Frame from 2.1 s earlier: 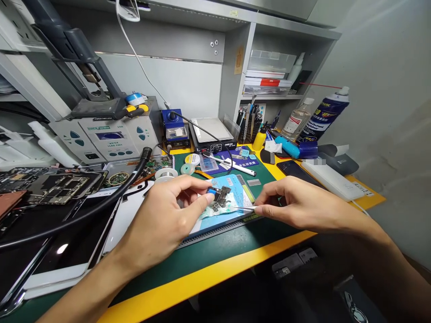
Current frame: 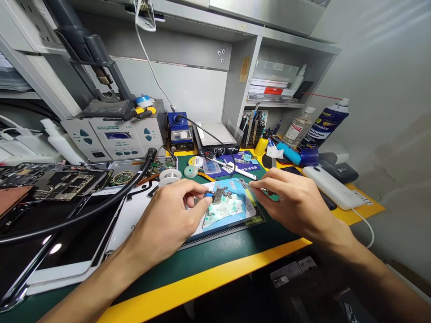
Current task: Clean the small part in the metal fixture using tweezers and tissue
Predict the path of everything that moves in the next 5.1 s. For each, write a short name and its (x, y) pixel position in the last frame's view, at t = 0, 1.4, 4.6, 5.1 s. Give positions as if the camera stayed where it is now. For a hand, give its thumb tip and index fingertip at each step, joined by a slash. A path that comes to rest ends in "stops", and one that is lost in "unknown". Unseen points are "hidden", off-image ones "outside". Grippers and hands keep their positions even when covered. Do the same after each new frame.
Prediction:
metal tweezers: (251, 187) (243, 192) (241, 187) (257, 187)
right hand: (257, 188)/(255, 192) (246, 194)/(249, 200) (249, 189)/(242, 188) (259, 189)/(261, 195)

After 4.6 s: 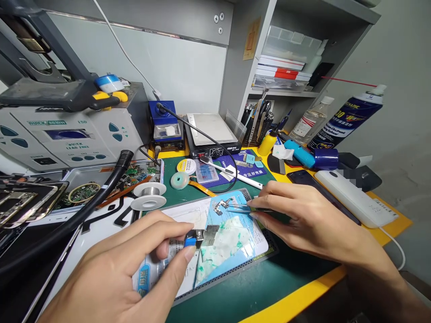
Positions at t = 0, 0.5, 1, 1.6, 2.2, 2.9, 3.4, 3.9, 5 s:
metal fixture with blue clip: hidden hidden (215, 227) (225, 232) (223, 230) (224, 233) (222, 234) (223, 234) (220, 236)
metal tweezers: (248, 210) (270, 210) (268, 230) (259, 232) (254, 230) (249, 233) (242, 231) (243, 232) (245, 235)
right hand: (260, 215)/(249, 211) (275, 217)/(275, 221) (277, 236)/(278, 238) (266, 241)/(262, 239) (267, 241)/(260, 233) (256, 240)/(254, 238) (247, 240)/(249, 240) (248, 238)/(255, 243) (253, 239)/(263, 245)

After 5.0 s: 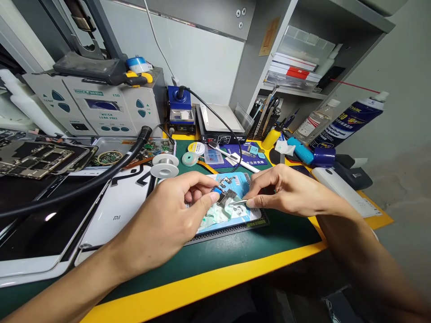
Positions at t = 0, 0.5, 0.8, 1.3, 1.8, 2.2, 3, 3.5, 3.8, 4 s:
metal fixture with blue clip: (224, 196) (215, 189) (216, 189) (222, 192) (222, 196) (223, 195) (222, 198) (215, 187) (219, 191) (218, 192)
left hand: (220, 192)/(219, 189) (216, 185)/(211, 184) (216, 183)/(212, 184) (219, 188)/(216, 187) (220, 190)/(216, 191) (222, 191)/(217, 189) (220, 190)/(216, 192) (218, 181)/(210, 184) (217, 182)/(211, 186) (217, 185)/(211, 186)
right hand: (249, 205)/(257, 211) (252, 206)/(258, 213) (252, 205)/(251, 206) (243, 204)/(242, 206) (240, 207)/(242, 212) (239, 205)/(240, 210) (247, 211)/(249, 217) (254, 211)/(251, 203) (250, 207)/(247, 202) (247, 203)/(246, 202)

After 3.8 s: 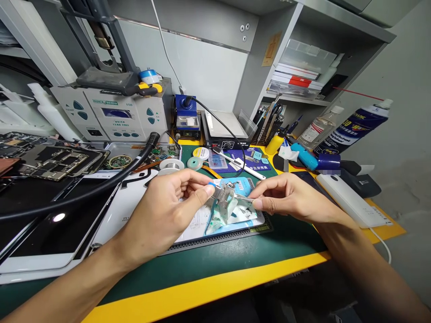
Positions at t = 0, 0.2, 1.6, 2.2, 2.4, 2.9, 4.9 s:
metal fixture with blue clip: (223, 196) (223, 197) (219, 204) (217, 201) (219, 197) (219, 194) (194, 185)
metal tweezers: (249, 200) (248, 199) (242, 210) (245, 210) (247, 210) (248, 209) (255, 210)
left hand: (222, 187)/(215, 191) (222, 190)/(216, 190) (223, 193)/(221, 191) (221, 189)/(217, 190) (223, 186)/(218, 188) (217, 184)/(213, 180) (193, 170)/(191, 163)
right hand: (253, 212)/(251, 207) (251, 208)/(250, 208) (248, 211)/(247, 218) (247, 212)/(250, 218) (248, 214)/(250, 217) (249, 215)/(249, 217) (261, 211)/(260, 212)

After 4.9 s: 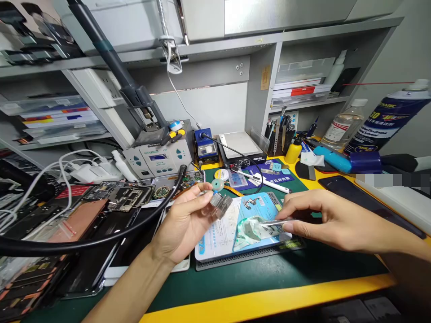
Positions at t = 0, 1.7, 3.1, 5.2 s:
metal tweezers: (276, 224) (277, 191) hidden (292, 175)
green-stained white tissue: (255, 231) (258, 230) outside hidden
left hand: (214, 193)/(211, 188) (219, 207)/(214, 209) outside unknown
right hand: (280, 225)/(282, 226) (279, 198)/(285, 207) unknown

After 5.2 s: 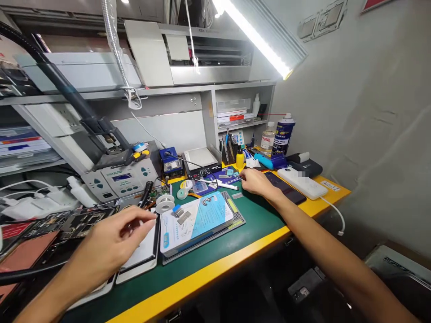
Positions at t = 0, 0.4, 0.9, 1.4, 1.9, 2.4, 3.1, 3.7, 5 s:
metal fixture with blue clip: (181, 214) (181, 215) (123, 194) hidden hidden hidden (131, 205) hidden hidden
metal tweezers: (239, 177) (236, 176) (235, 178) (233, 180) (232, 178) (224, 178) (225, 182) (224, 182) (230, 173)
right hand: (238, 181)/(240, 177) (237, 178)/(237, 176) (237, 178)/(237, 179) (236, 179)/(235, 182) (235, 178)/(233, 181) (225, 180)/(226, 185) (225, 181)/(229, 187) (223, 183)/(228, 189) (233, 175)/(229, 172)

